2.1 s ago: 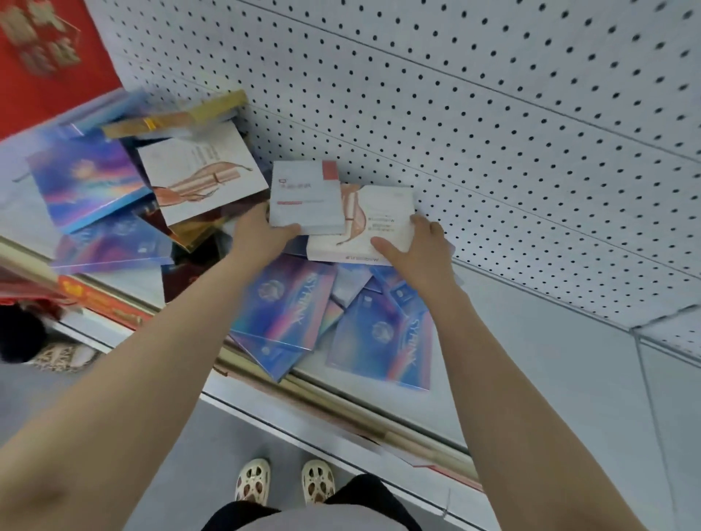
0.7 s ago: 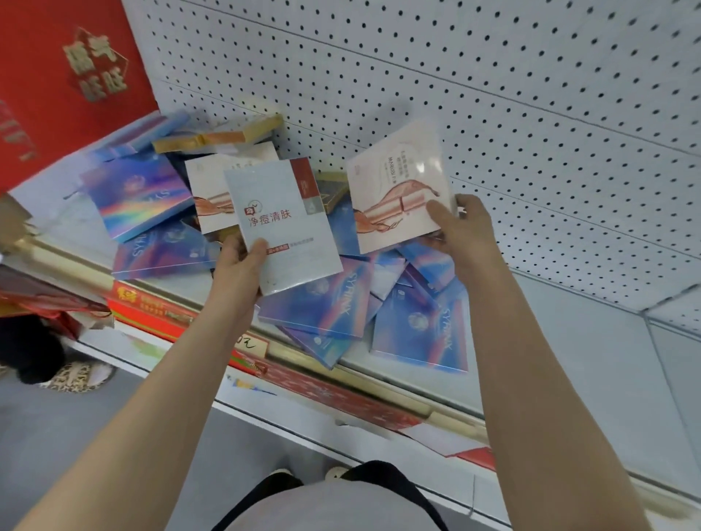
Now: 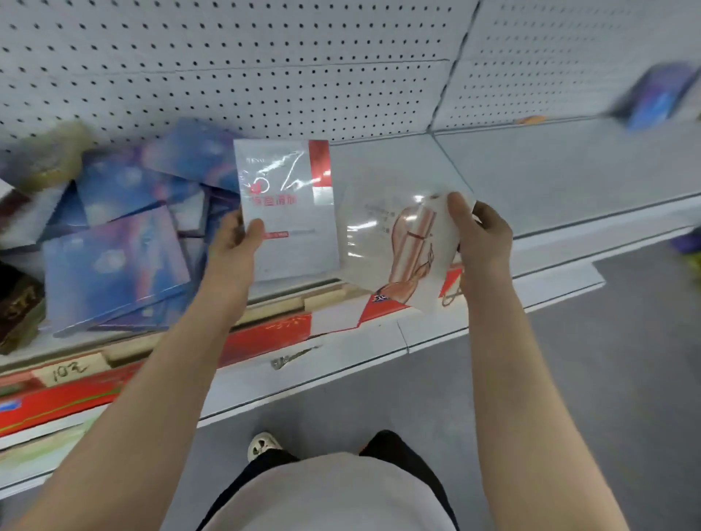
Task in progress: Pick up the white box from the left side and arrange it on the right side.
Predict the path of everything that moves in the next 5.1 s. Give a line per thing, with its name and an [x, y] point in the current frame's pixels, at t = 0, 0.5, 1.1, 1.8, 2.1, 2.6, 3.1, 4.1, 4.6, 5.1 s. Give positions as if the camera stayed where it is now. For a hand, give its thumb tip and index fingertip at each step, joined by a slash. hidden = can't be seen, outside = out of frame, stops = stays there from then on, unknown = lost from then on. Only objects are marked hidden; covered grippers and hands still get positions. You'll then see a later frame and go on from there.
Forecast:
white box with red corner: [287, 208] [573, 272] [654, 166] [621, 113] [615, 113] [605, 109] [610, 117] outside outside outside
white box with pink serum picture: [400, 243] [616, 306] [692, 208] [631, 109] [582, 105] [557, 109] [551, 116] stops
left hand: [259, 223]/[263, 213] [515, 273]/[519, 267] [599, 178]/[599, 176] [573, 140]/[581, 137] [577, 139]/[574, 136] [566, 137]/[565, 133] [570, 141]/[564, 139] outside outside outside/[698, 109]
right hand: [455, 198]/[450, 208] outside/[694, 291] outside [682, 76]/[684, 79] [629, 84]/[633, 69] [605, 80]/[605, 73] [623, 80]/[624, 70] outside outside outside

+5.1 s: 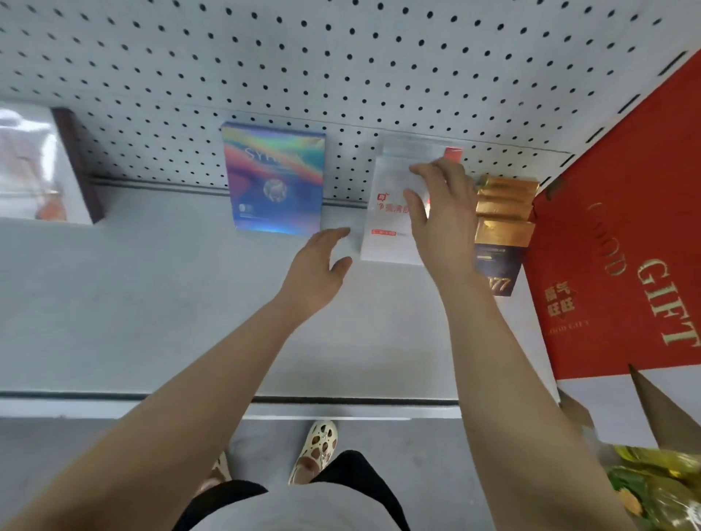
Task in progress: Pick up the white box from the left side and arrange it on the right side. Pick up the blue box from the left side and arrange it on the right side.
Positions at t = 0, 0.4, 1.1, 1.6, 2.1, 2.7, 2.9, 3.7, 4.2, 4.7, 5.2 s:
white box with red corner: [400, 210] [423, 211] stops
left hand: [345, 258]/[345, 228] [131, 342]/[139, 316] outside outside outside outside outside outside outside outside outside
right hand: [413, 192]/[417, 171] [213, 305]/[211, 291] outside outside outside outside outside outside outside outside outside

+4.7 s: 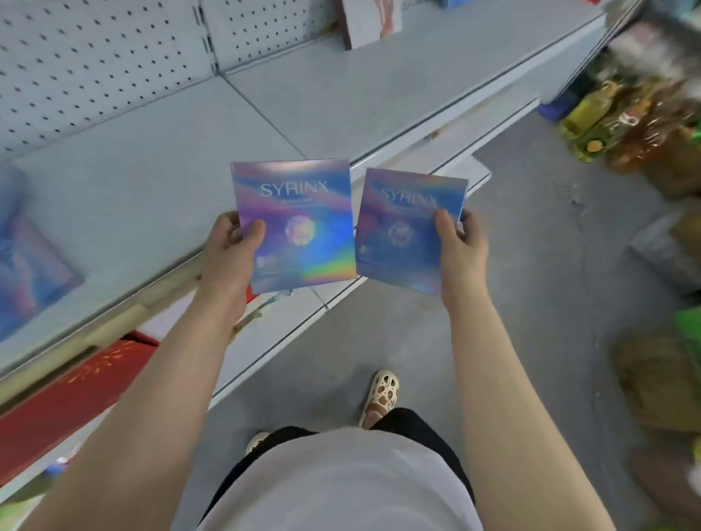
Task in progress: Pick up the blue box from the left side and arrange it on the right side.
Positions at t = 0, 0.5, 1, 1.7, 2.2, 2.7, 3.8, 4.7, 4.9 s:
blue holographic SYRINX box: [296, 226] [476, 132] [476, 21] outside outside outside outside hidden hidden
blue holographic SYRINX box: [407, 231] [563, 148] [554, 36] outside outside outside outside hidden hidden
left hand: [262, 224]/[258, 222] [448, 129]/[448, 127] [447, 24]/[451, 23] outside outside outside [473, 4]/outside [462, 184]/[449, 176] [462, 275]/[444, 270]
right hand: [440, 214]/[442, 213] [597, 128]/[599, 133] [583, 14]/[585, 18] outside outside outside outside [448, 116]/[427, 119] [432, 188]/[413, 189]

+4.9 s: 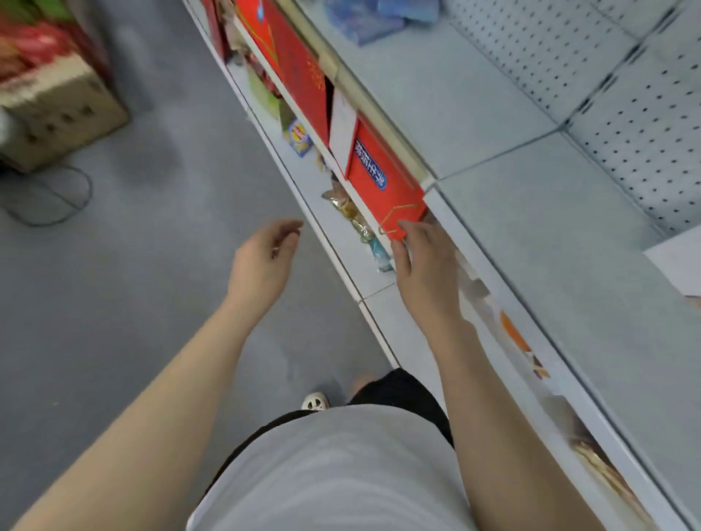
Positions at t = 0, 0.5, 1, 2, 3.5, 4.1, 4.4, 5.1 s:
blue holographic SYRINX box: hidden outside outside outside [319, 1] [395, 166] [474, 243] outside
blue holographic SYRINX box: hidden outside outside outside [318, 33] [349, 226] [446, 337] outside
left hand: [291, 238]/[302, 225] [216, 96]/[223, 89] outside outside outside [424, 121]/[413, 125] [511, 194]/[498, 201] outside
right hand: [400, 243]/[402, 226] [320, 73]/[324, 67] outside outside [338, 48]/[343, 49] [381, 276]/[381, 275] [488, 402]/[495, 412] outside

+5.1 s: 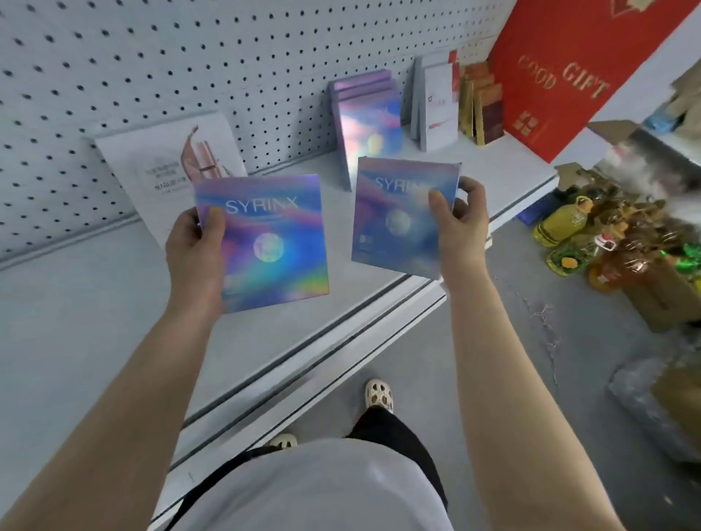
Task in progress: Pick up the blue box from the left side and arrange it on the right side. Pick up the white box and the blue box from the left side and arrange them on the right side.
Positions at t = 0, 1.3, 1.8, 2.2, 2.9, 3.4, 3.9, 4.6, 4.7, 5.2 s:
blue holographic SYRINX box: [265, 242] [400, 181] [388, 156] [389, 157] hidden hidden hidden hidden hidden hidden
blue holographic SYRINX box: [403, 218] [382, 112] stops
left hand: [212, 207]/[220, 220] [376, 176]/[371, 170] [382, 199]/[364, 176] [374, 206]/[356, 193] outside outside unknown
right hand: [435, 192]/[448, 184] [414, 156]/[411, 138] [398, 153]/[395, 112] [398, 149]/[398, 110] [202, 468]/[182, 447] outside outside outside outside outside

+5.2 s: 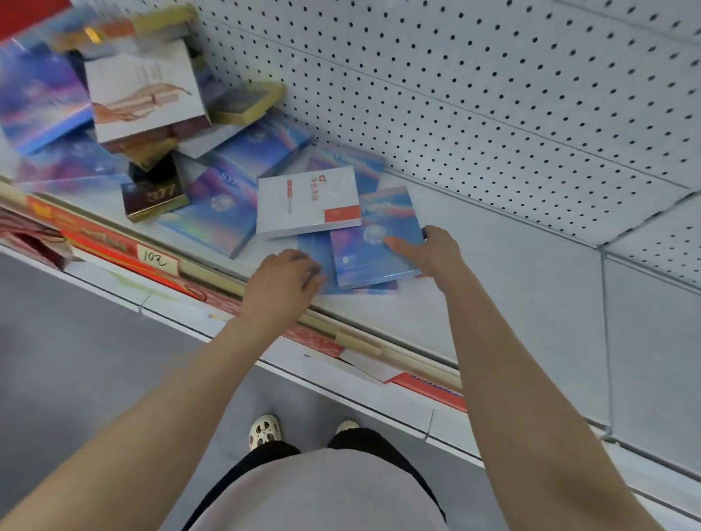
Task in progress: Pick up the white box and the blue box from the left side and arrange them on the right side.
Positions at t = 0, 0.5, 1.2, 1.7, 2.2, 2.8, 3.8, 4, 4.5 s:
blue holographic SYRINX box: [376, 237] [392, 226] [436, 261] [561, 490] outside outside outside outside outside
white box with red corner: [309, 201] [331, 190] [322, 191] [435, 339] outside outside outside outside outside
left hand: [318, 274]/[315, 259] [331, 208]/[312, 153] [303, 167]/[306, 177] [427, 303]/[427, 306] outside outside outside outside outside
right hand: [385, 237]/[409, 245] [414, 230]/[423, 233] [451, 289]/[461, 288] outside outside outside outside outside outside

